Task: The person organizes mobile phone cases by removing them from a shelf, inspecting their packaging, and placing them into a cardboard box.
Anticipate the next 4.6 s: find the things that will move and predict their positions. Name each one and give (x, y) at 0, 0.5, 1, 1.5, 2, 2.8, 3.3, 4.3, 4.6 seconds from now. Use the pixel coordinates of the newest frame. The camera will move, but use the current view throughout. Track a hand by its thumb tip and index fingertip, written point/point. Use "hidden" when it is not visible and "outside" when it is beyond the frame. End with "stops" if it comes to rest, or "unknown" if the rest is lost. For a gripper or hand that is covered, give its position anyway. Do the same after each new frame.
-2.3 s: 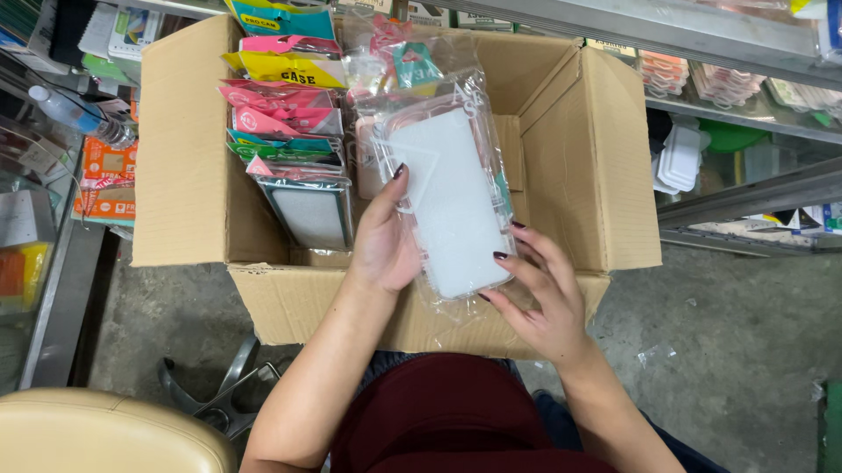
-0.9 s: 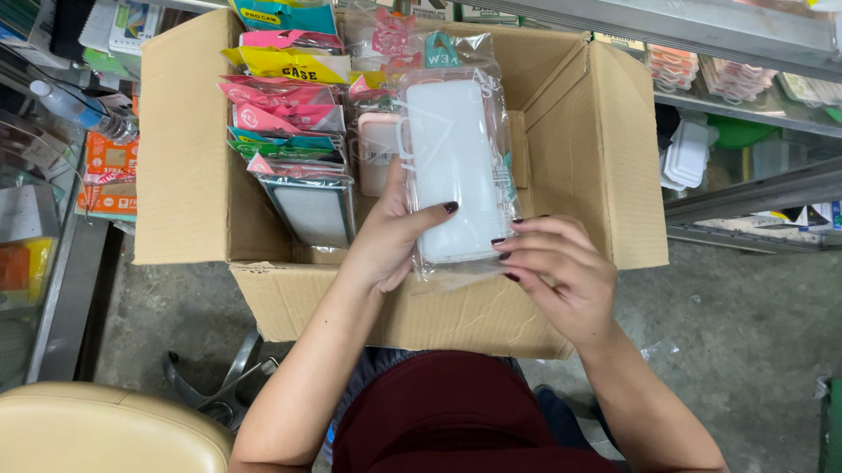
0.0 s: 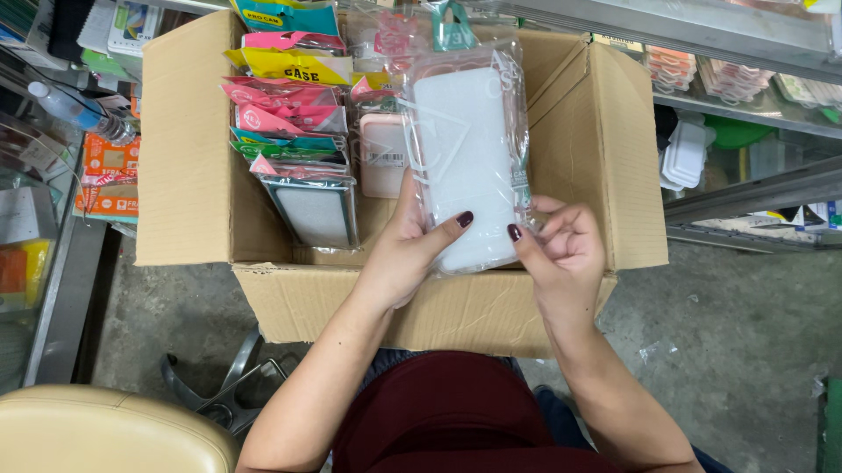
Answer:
bagged panda phone case with green tag: (467, 158) (483, 148) (476, 156) (492, 152) (493, 148) (572, 181) (522, 156) (611, 124) (607, 124)
bunch of phone cases with pink and yellow headers: (383, 145) (383, 145) (383, 145) (383, 145) (383, 145) (383, 145) (383, 145) (383, 145) (414, 126)
left hand: (467, 221)/(442, 150) (470, 245)/(457, 183) (456, 229)/(458, 197) (466, 226)/(471, 197) (483, 239)/(472, 201) (487, 258)/(484, 238) (536, 292)/(495, 193) (385, 117)/(395, 72) (383, 124)/(390, 112)
right hand: (517, 234)/(535, 232) (536, 221)/(572, 204) (542, 218)/(527, 210) (568, 235)/(545, 241) (544, 241)/(581, 197) (548, 249)/(536, 211) (518, 235)/(521, 206) (566, 199)/(583, 166) (564, 198)/(582, 162)

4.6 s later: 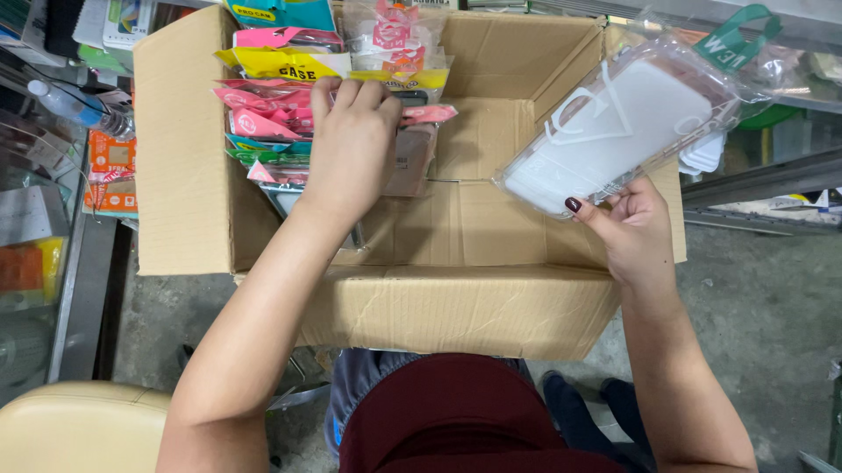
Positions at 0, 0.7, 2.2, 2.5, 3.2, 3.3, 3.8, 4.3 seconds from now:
bagged panda phone case with green tag: (625, 125) (620, 127) (615, 141) (545, 157) (419, 161) (410, 160) (407, 159) (415, 167)
bunch of phone cases with pink and yellow headers: (410, 145) (402, 142) (407, 144) (398, 91) stops
left hand: (383, 129)/(391, 116) (375, 150)/(385, 136) (370, 150)/(382, 136) (379, 114)/(396, 85) (361, 94)/(375, 79) (365, 93)/(374, 82) (366, 117)/(360, 104) (351, 116)/(351, 104)
right hand: (577, 204)/(597, 165) (572, 200)/(588, 173) (563, 207)/(574, 179) (525, 209)/(527, 180) (423, 204)/(423, 185) (420, 200)/(423, 187) (414, 189)/(421, 169) (433, 203)/(441, 178)

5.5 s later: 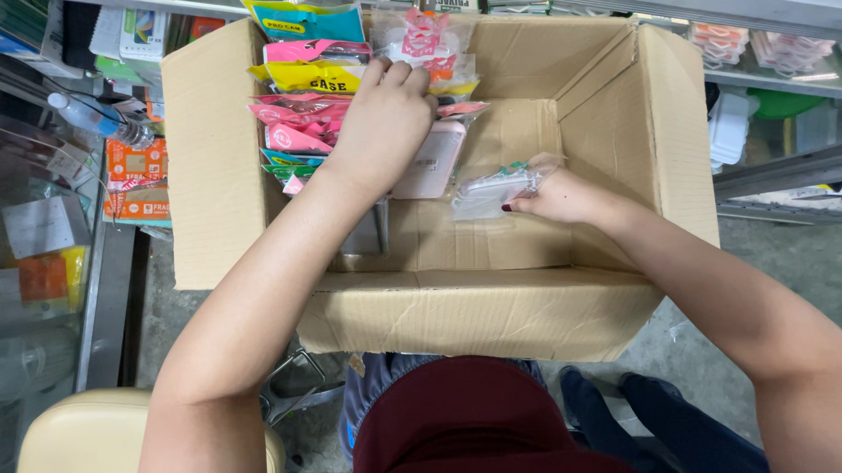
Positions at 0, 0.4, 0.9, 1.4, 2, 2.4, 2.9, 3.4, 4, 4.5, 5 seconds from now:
bagged panda phone case with green tag: (497, 189) (555, 145) (515, 120) (425, 131) stops
bunch of phone cases with pink and yellow headers: (434, 147) (449, 154) (498, 255) (478, 256) (474, 261) (474, 263) (478, 259) (457, 257) (376, 244) (360, 248) (368, 242)
left hand: (418, 114)/(418, 107) (441, 125)/(441, 116) (465, 266)/(473, 246) (452, 288)/(467, 270) (438, 274)/(467, 235) (428, 280)/(449, 249) (434, 265)/(457, 221) (397, 268)/(406, 226) (324, 261)/(331, 206) (310, 262)/(318, 224) (307, 235)/(319, 210)
right hand: (507, 206)/(509, 196) (563, 168)/(551, 155) (519, 151)/(513, 127) (441, 160)/(445, 150) (457, 166)/(476, 138) (467, 177)/(472, 143) (500, 267)/(472, 220) (496, 281)/(458, 236) (400, 284)/(362, 243) (386, 284)/(383, 263) (385, 278)/(381, 256)

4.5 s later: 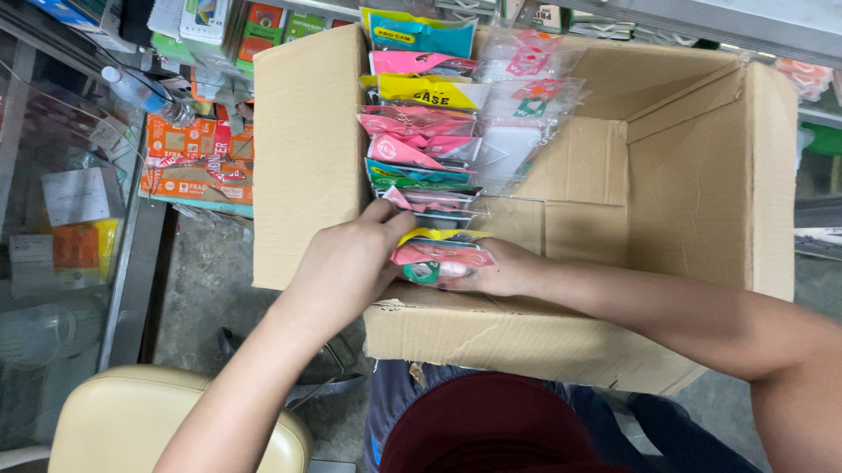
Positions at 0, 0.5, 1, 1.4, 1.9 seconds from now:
bunch of phone cases with pink and yellow headers: (441, 255) (442, 248) (441, 245) (434, 253) (420, 247)
left hand: (396, 267)/(408, 229) (389, 238)/(403, 214) (384, 245)/(402, 211) (386, 271)/(384, 205) (356, 251)/(371, 208)
right hand: (447, 290)/(440, 267) (437, 281)/(432, 258) (446, 265)/(440, 238) (462, 269)/(445, 236) (446, 266)/(439, 245)

